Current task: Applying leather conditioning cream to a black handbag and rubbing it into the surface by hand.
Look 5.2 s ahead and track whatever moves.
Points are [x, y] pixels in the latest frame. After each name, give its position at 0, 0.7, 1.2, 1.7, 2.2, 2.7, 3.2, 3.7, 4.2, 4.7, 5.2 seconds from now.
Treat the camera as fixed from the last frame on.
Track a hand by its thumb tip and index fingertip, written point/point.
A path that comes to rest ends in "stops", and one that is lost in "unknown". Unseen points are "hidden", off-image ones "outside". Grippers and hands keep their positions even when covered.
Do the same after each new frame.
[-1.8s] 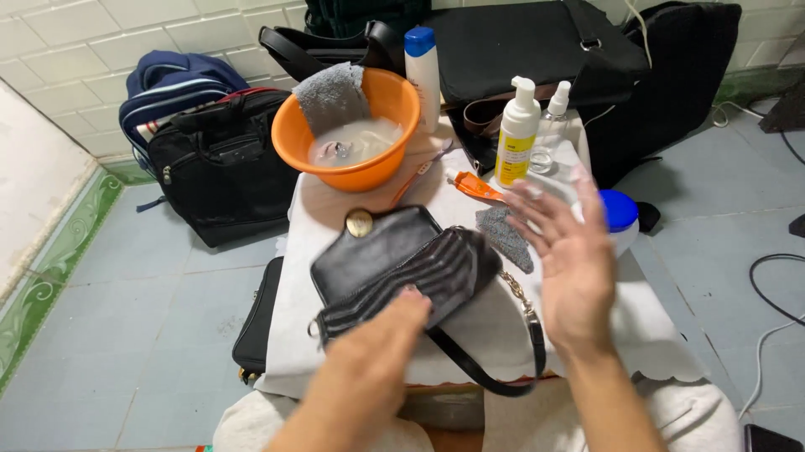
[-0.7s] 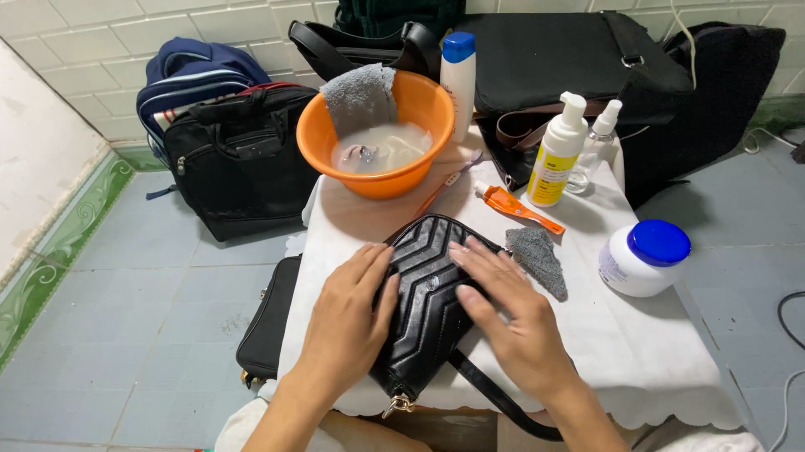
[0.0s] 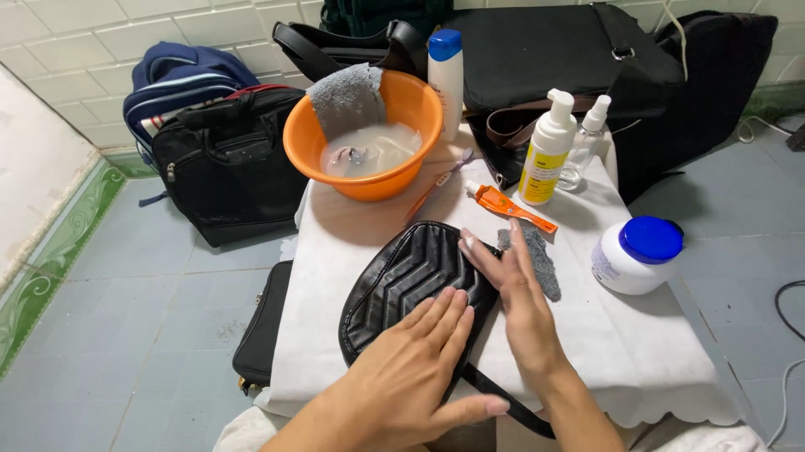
black quilted leather handbag: [415, 299] [424, 285] [421, 289] [413, 295] [415, 301] [419, 293] stops
left hand: [496, 404]/[467, 313] [471, 371]/[433, 295] [416, 343]/[369, 265] [419, 364]/[350, 266] [426, 378]/[348, 269] [423, 376]/[350, 266] [421, 383]/[344, 266] [421, 361]/[419, 298] [490, 305]/[447, 237] [499, 306]/[450, 235] [525, 333]/[489, 249]
right hand: [514, 253]/[514, 217] [489, 264]/[510, 217] [438, 275]/[461, 228] [418, 319]/[403, 290] [394, 275]/[406, 232] [391, 359]/[388, 297] [473, 367]/[459, 317] [484, 248]/[488, 200] [519, 227]/[464, 215] [517, 226]/[478, 202] [573, 223]/[513, 199]

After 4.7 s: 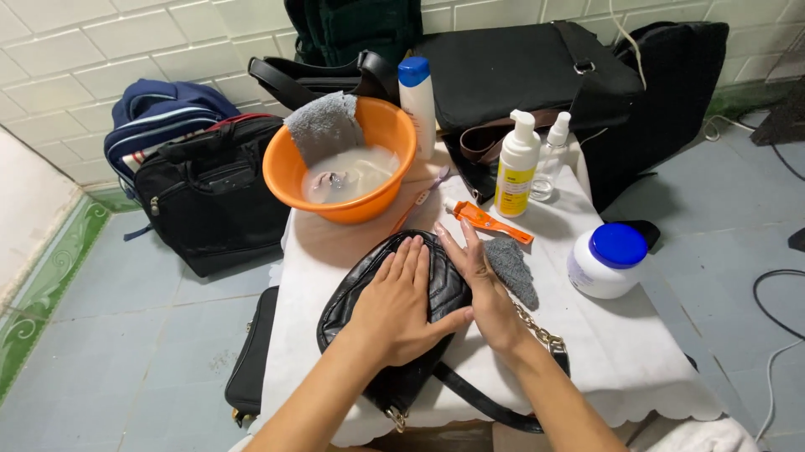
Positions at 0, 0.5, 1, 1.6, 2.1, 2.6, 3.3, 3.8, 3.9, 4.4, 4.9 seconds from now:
black quilted leather handbag: [398, 316] [392, 317] [405, 314] [391, 316] [390, 314] [388, 317] [392, 318] [398, 326] [398, 326] [397, 325] [404, 331]
left hand: [471, 316]/[421, 251] [495, 342]/[456, 262] [430, 316]/[392, 258] [448, 348]/[398, 282] outside/[388, 361] [428, 369]/[372, 314] [433, 441]/[447, 388] [461, 335]/[424, 260] [462, 332]/[423, 247] [381, 299]/[359, 250] [369, 278]/[362, 281]
right hand: [473, 240]/[440, 218] [522, 233]/[473, 212] [470, 251]/[440, 225] [438, 262]/[439, 230] [440, 260]/[449, 227] [438, 260]/[444, 227] [436, 260]/[445, 225] [445, 250]/[447, 224] [449, 245]/[435, 227] [425, 256]/[436, 228] [399, 257]/[393, 236]

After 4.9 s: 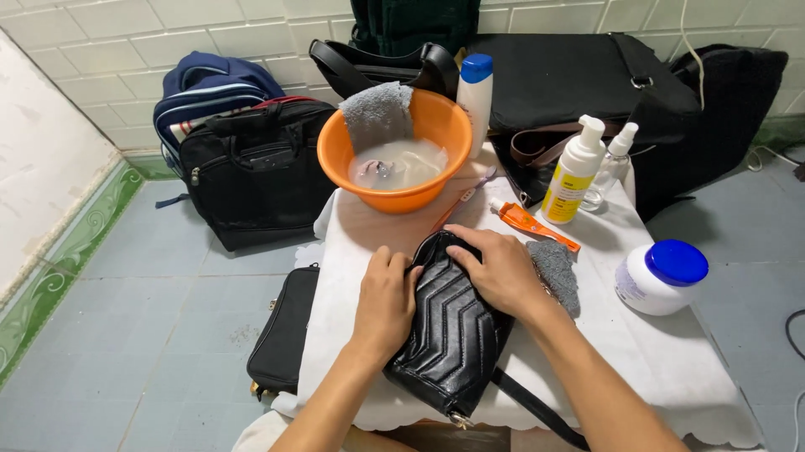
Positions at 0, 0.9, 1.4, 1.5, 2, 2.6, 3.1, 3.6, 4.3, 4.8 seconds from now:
black quilted leather handbag: [449, 324] [441, 331] [452, 323] [448, 321] [444, 326] [445, 297] [421, 329] [415, 325] [422, 327] [424, 333]
left hand: [421, 267]/[412, 269] [428, 369]/[364, 335] [405, 368]/[374, 335] [404, 373]/[372, 334] [399, 373]/[365, 335] [426, 390]/[423, 330] [353, 343]/[346, 323] [363, 336]/[352, 321] [364, 343]/[358, 326] [368, 346]/[362, 327]
right hand: [452, 250]/[447, 229] [413, 272]/[396, 264] [382, 348]/[370, 343] [400, 370]/[373, 350] [522, 330]/[522, 295] [536, 312]/[534, 264] [425, 337]/[441, 280] [431, 357]/[433, 297] [382, 345]/[382, 298] [432, 236]/[446, 236]

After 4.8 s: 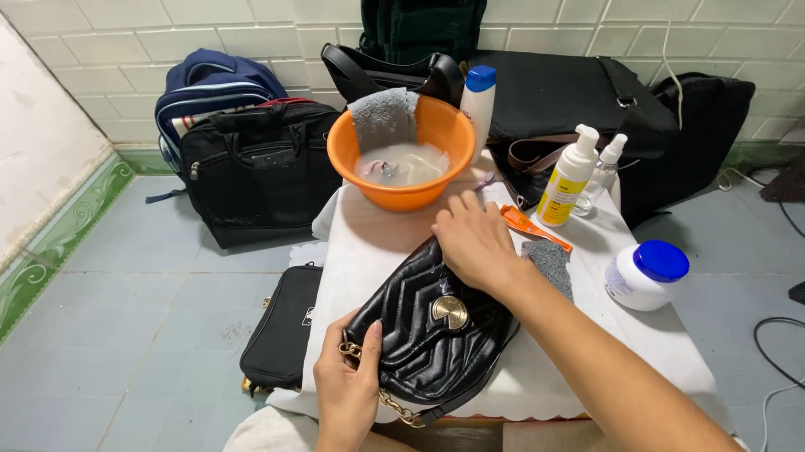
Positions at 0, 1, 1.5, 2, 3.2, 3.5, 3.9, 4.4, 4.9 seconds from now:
left hand: [379, 331]/[371, 314] [375, 329]/[368, 311] [381, 329]/[373, 313] [381, 330]/[376, 312] [374, 330]/[372, 309] [372, 332]/[368, 310] [359, 320]/[366, 307] [353, 318]/[364, 314] [367, 323]/[368, 312]
right hand: [438, 229]/[451, 229] [419, 311]/[438, 258] [391, 304]/[422, 244] [413, 296]/[430, 245] [388, 306]/[410, 250] [425, 348]/[418, 303] [353, 343]/[364, 284] [372, 310]/[406, 256] [422, 338]/[431, 277]

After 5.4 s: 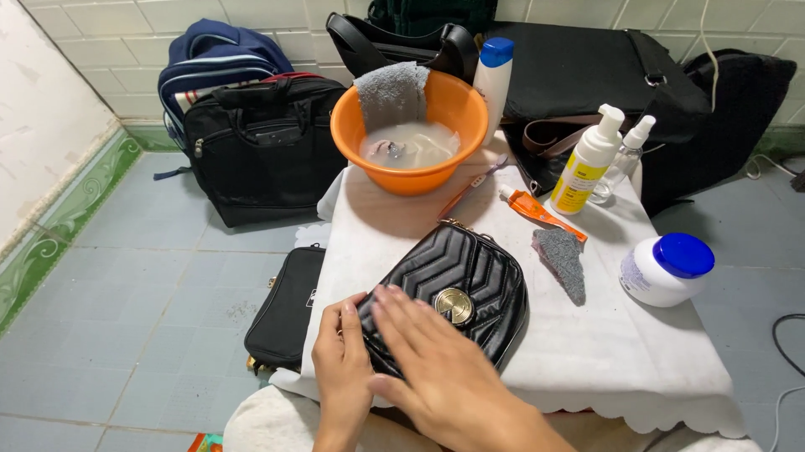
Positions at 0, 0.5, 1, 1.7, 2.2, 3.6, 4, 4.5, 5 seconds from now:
black quilted leather handbag: [443, 305] [444, 310] [447, 311] [451, 313] [450, 314] [462, 317] [472, 307] [513, 298] [471, 307]
left hand: [350, 309]/[366, 301] [356, 310]/[368, 301] [388, 321]/[375, 302] [371, 318]/[378, 298] [366, 315]/[375, 299] [393, 341]/[393, 299] [460, 375]/[424, 285] [495, 380]/[506, 306] [431, 381]/[424, 303]
right hand: [370, 378]/[377, 303] [348, 323]/[374, 264] [399, 284]/[441, 233] [377, 297]/[406, 238] [404, 306]/[442, 258] [382, 272]/[420, 291] [537, 170]/[521, 234] [631, 215]/[584, 260] [467, 345]/[476, 287]

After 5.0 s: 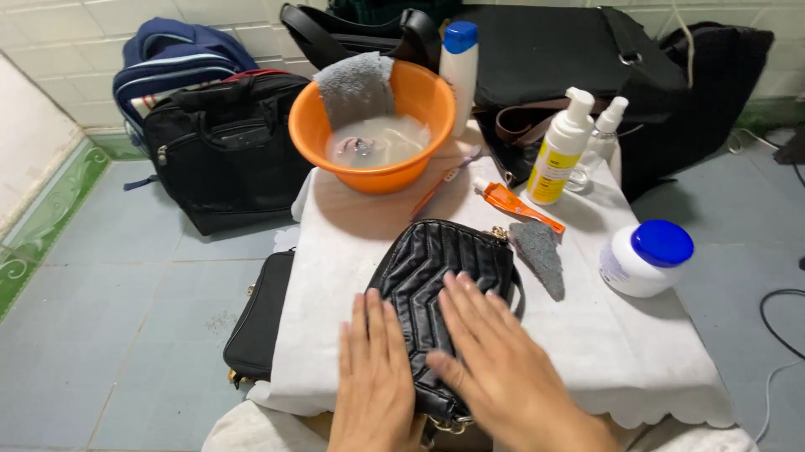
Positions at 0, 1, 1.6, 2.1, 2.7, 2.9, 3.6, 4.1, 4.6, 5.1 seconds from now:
left hand: [408, 389]/[392, 311] [473, 409]/[365, 315] [472, 410]/[363, 318] [423, 373]/[352, 315] [459, 388]/[366, 313] [450, 386]/[396, 318] [441, 387]/[379, 317] [420, 371]/[373, 314] [422, 283]/[414, 238] [487, 236]/[492, 233]
right hand: [432, 355]/[444, 290] [375, 302]/[399, 235] [429, 343]/[439, 272] [355, 387]/[355, 322] [377, 269]/[413, 211] [330, 327]/[341, 281] [388, 267]/[422, 215] [421, 376]/[410, 326] [439, 315]/[434, 268] [445, 313]/[431, 301]

